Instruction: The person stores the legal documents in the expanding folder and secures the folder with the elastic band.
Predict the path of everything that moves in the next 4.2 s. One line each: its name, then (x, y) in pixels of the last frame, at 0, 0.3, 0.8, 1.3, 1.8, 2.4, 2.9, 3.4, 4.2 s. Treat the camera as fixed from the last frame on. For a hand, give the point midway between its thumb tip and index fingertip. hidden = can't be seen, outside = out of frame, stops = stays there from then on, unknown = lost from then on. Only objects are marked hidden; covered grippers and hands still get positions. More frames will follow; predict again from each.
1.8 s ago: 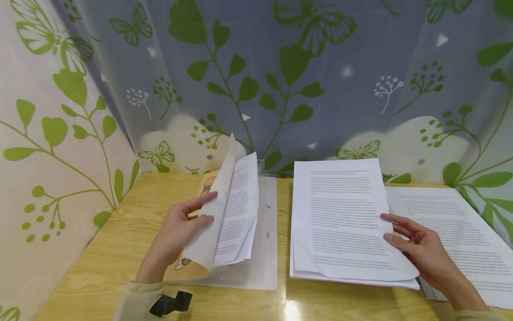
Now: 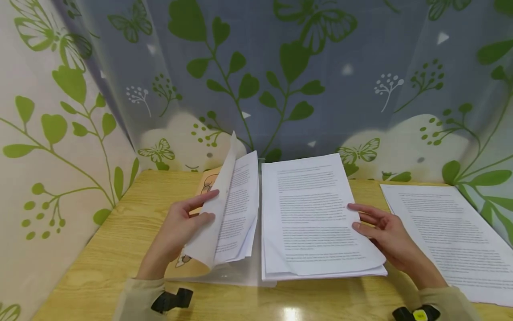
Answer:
stack of printed documents: (313, 216) (309, 216) (304, 215) (295, 211) (287, 209) (282, 209) (280, 209) (278, 211) (275, 212)
right hand: (345, 212) (341, 210) (334, 207) (328, 205) (324, 204) (315, 204) (309, 202) (302, 202) (295, 199)

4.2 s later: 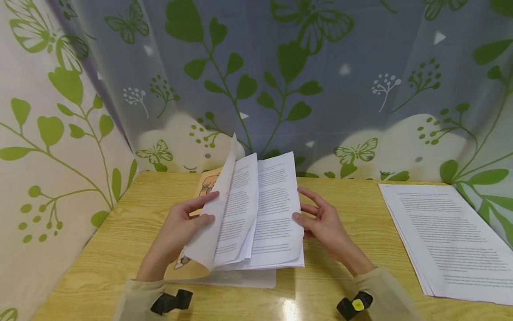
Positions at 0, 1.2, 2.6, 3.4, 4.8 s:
stack of printed documents: (273, 212) (269, 215) (263, 214) (259, 215) (253, 219)
right hand: (294, 199) (282, 200) (269, 199) (262, 200) (257, 202)

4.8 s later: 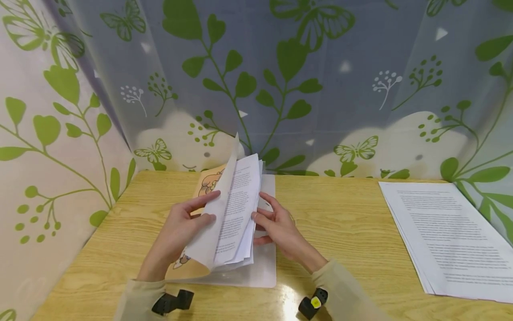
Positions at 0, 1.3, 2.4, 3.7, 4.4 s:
right hand: (256, 201) (275, 215) (342, 208) (420, 212) (445, 216)

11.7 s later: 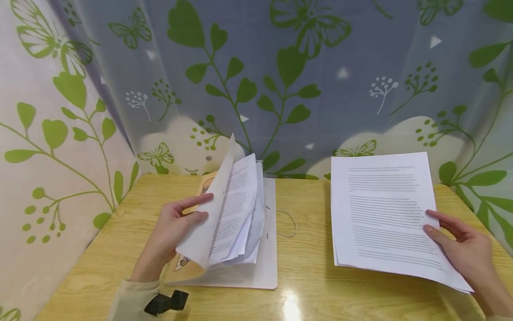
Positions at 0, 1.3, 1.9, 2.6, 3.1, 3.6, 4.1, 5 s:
stack of printed documents: (387, 214) (342, 214) (327, 214) (313, 215) (306, 212) (298, 211) (292, 212) (285, 215)
right hand: (414, 214) (369, 207) (356, 207) (342, 208) (336, 205) (330, 205) (322, 205) (314, 204)

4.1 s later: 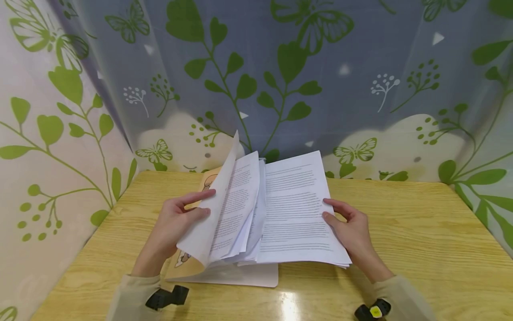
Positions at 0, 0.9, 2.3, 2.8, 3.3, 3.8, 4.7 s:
stack of printed documents: (292, 210) (285, 213) (280, 219) (278, 219) (277, 218) (277, 217) (275, 214)
right hand: (322, 203) (313, 202) (300, 199) (295, 199) (295, 200) (296, 205) (288, 202)

